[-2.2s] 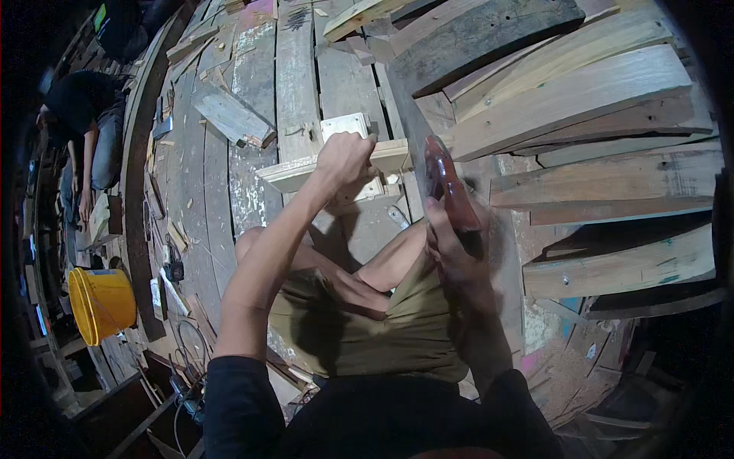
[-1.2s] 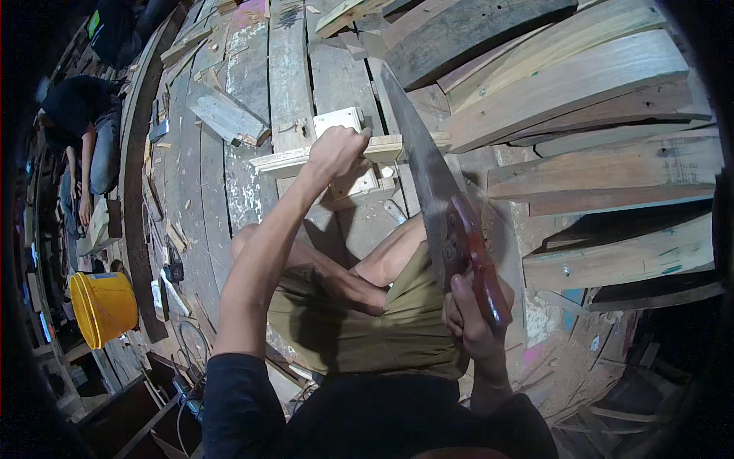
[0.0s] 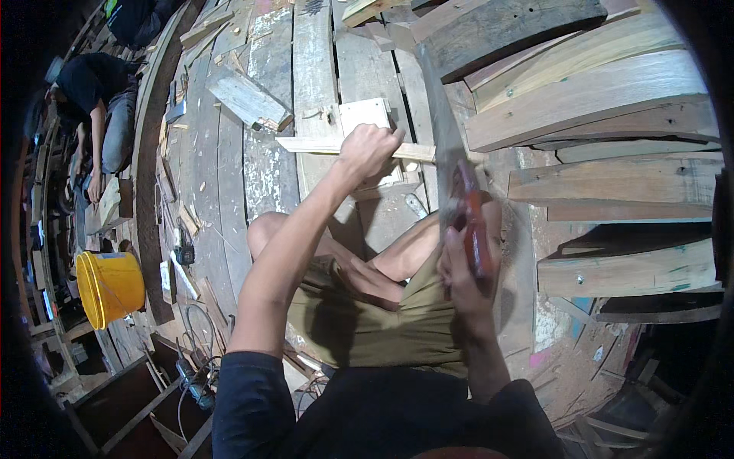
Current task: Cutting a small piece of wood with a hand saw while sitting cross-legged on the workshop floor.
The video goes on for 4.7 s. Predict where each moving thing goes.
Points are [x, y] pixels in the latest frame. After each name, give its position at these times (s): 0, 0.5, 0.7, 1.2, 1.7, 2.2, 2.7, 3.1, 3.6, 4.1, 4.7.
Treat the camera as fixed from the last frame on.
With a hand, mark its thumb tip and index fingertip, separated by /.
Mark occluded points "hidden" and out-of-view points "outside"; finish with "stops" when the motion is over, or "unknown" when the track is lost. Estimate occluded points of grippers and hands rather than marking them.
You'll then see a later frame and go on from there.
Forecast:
hand saw with red-brown handle: [454, 172] [470, 189] [479, 167] [457, 127] [474, 188] [445, 146] [451, 134] [473, 191] [458, 169] [455, 128] [452, 128]
short pale wooden plank: [376, 149] [375, 136] [376, 132] [375, 145] [366, 139] [361, 139] [365, 142] [366, 145] [362, 139] [373, 146] [372, 148]
left hand: [384, 148]/[391, 136] [388, 135]/[383, 123] [387, 136]/[381, 126] [389, 147]/[389, 132] [379, 137]/[376, 124] [372, 134]/[369, 126] [381, 142]/[376, 130] [375, 141]/[378, 133] [381, 141]/[377, 120] [392, 148]/[391, 133] [388, 153]/[385, 136]
right hand: [451, 233]/[450, 246] [476, 278]/[476, 264] [490, 241]/[494, 240] [462, 153]/[461, 145] [495, 279]/[499, 243] [455, 210]/[457, 206] [462, 183]/[459, 178] [496, 267]/[493, 261] [476, 231]/[475, 207] [463, 177]/[458, 166] [468, 176]/[465, 176]

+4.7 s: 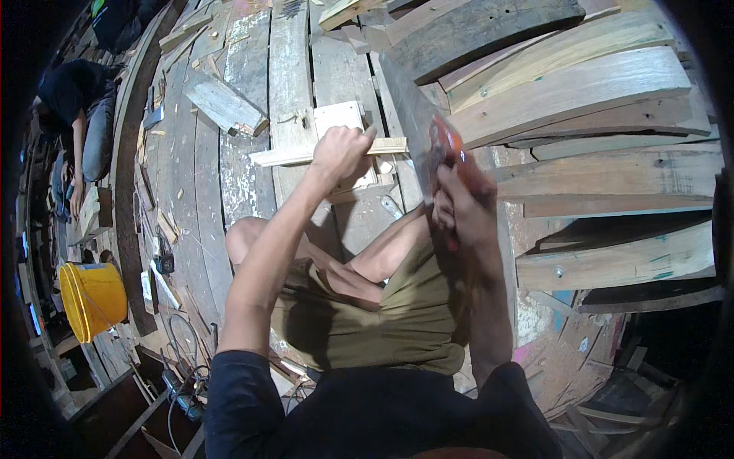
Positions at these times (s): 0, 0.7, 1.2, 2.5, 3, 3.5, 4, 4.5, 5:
hand saw with red-brown handle: [427, 129] [450, 183] [461, 184] [450, 215] [433, 201] [431, 179] [414, 182] [413, 191] [410, 185]
short pale wooden plank: [347, 150] [347, 134] [344, 139] [351, 156] [348, 157] [333, 144] [342, 141] stops
left hand: [363, 155]/[360, 138] [357, 132]/[354, 125] [361, 143]/[354, 126] [362, 178]/[346, 135] [361, 182]/[345, 131] [346, 169]/[334, 122] [354, 166]/[349, 118] [354, 165]/[349, 119] [365, 166]/[351, 118]
right hand: [443, 176]/[440, 176] [479, 272]/[476, 265] [496, 251]/[493, 251] [478, 299]/[476, 297] [456, 283]/[459, 286] [442, 275]/[442, 273] [430, 269]/[429, 263] [425, 282]/[430, 281] [422, 276]/[425, 273]

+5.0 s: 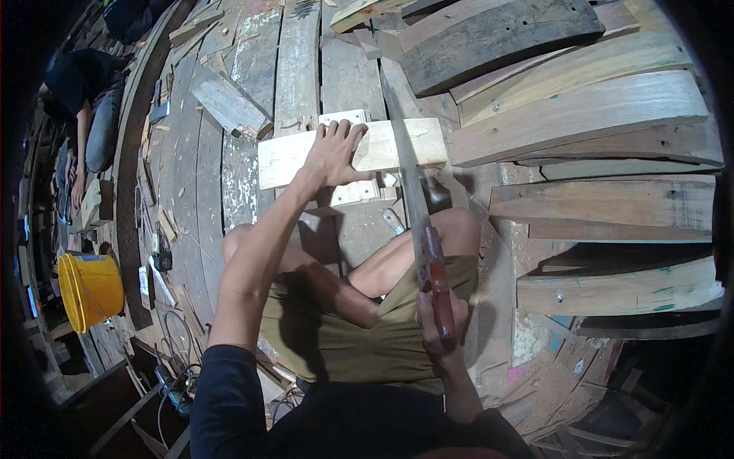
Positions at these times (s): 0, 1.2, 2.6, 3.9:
hand saw with red-brown handle: [416, 203] [418, 202] [441, 205] [437, 176]
right hand: [420, 298]/[424, 295] [418, 295]/[421, 300] [463, 291]/[468, 297] [471, 228]/[476, 225]

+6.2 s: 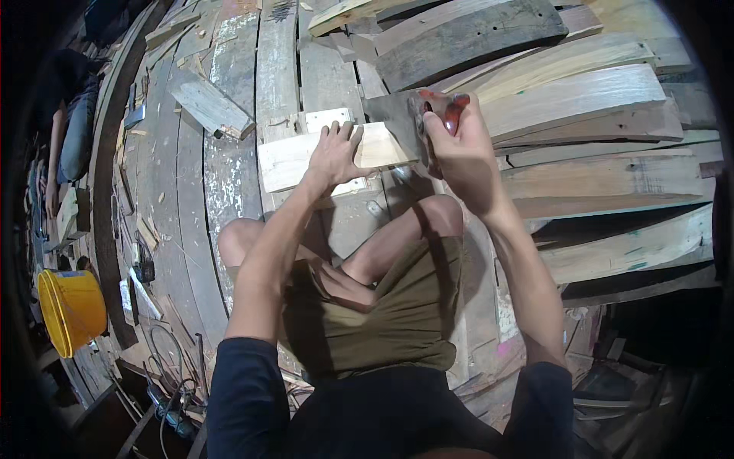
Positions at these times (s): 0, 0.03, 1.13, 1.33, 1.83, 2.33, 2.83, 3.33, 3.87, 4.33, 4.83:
hand saw with red-brown handle: [413, 120] [415, 121] [412, 102] [416, 100] [407, 97] [413, 141] [416, 159] [416, 175] [425, 186] [451, 180] [440, 166]
left hand: [369, 171]/[358, 129] [369, 171]/[358, 128] [370, 167]/[357, 123] [368, 165]/[356, 124] [369, 165]/[356, 126] [370, 162]/[353, 122] [368, 176]/[365, 130] [369, 178]/[365, 134] [368, 169]/[359, 126] [366, 141]/[357, 119] [351, 126]/[343, 106]
right hand: [428, 116]/[436, 110] [428, 112]/[433, 106] [428, 85]/[436, 82] [437, 81]/[445, 89] [419, 73]/[424, 70] [438, 189]/[444, 180] [431, 216]/[447, 208] [426, 254]/[431, 249] [447, 256]/[445, 270] [460, 252]/[462, 243] [458, 254]/[459, 252]

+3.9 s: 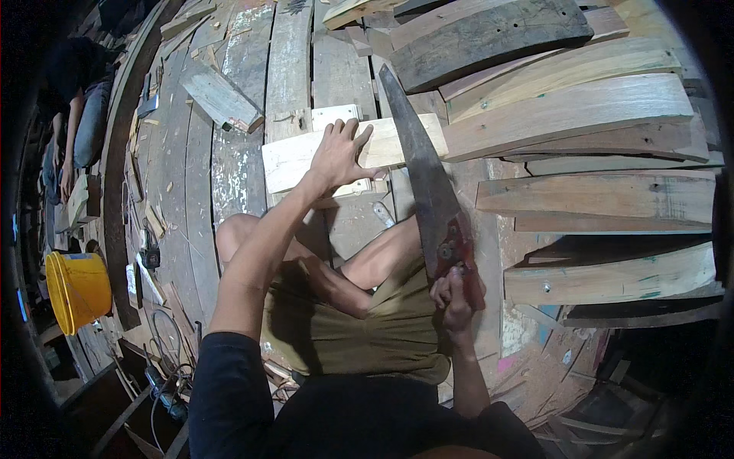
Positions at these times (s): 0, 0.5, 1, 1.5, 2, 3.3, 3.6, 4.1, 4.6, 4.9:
hand saw with red-brown handle: [434, 195] [461, 191] [449, 176] [395, 186] [446, 177] [431, 195] [422, 175] [422, 135] [472, 267] [450, 221]
left hand: [376, 172]/[370, 126] [375, 144]/[367, 119] [360, 127]/[353, 105] [370, 103]/[376, 110] [374, 106]/[361, 92] [380, 175]/[357, 119] [378, 174]/[355, 121] [384, 172]/[365, 119] [374, 169]/[357, 117] [376, 170]/[357, 118]
right hand: [450, 272]/[447, 286] [464, 270]/[468, 260] [460, 273]/[462, 270] [415, 319]/[415, 302] [469, 279]/[465, 285] [454, 271]/[453, 272] [445, 240]/[446, 244] [442, 167]/[444, 171] [509, 374]/[507, 374] [480, 299]/[477, 291]

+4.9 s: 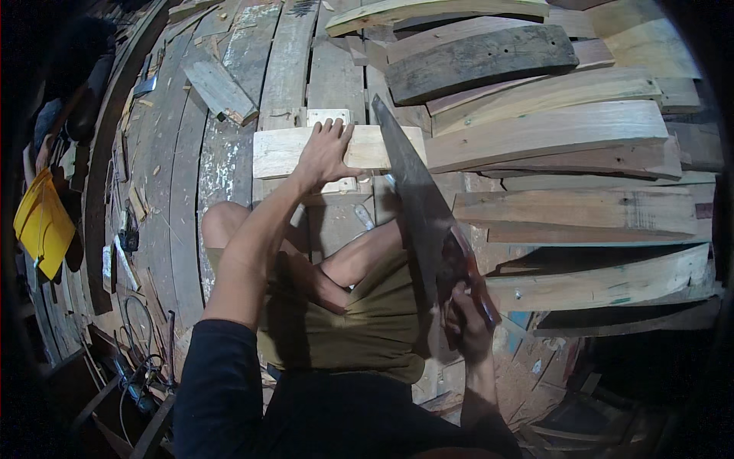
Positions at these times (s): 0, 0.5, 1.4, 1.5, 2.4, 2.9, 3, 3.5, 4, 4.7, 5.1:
hand saw with red-brown handle: [431, 218] [401, 147] [457, 227] [461, 226] [435, 188] [400, 123] [400, 122] [447, 253] [465, 232] [398, 134] [394, 132]
left hand: [361, 173]/[349, 122] [365, 176]/[352, 126] [356, 170]/[346, 123] [352, 168]/[345, 122] [358, 176]/[356, 129] [362, 181]/[361, 133] [362, 181]/[363, 134] [365, 171]/[366, 125] [355, 172]/[354, 130] [352, 179]/[353, 137] [364, 186]/[366, 140]
right hand: [457, 290]/[455, 284] [413, 193]/[411, 179] [500, 330]/[510, 326] [514, 326]/[519, 320] [467, 251]/[461, 240] [407, 140]/[407, 144] [408, 146]/[407, 151] [467, 341]/[462, 340] [515, 314]/[511, 302] [407, 175]/[406, 184] [409, 164]/[406, 171]

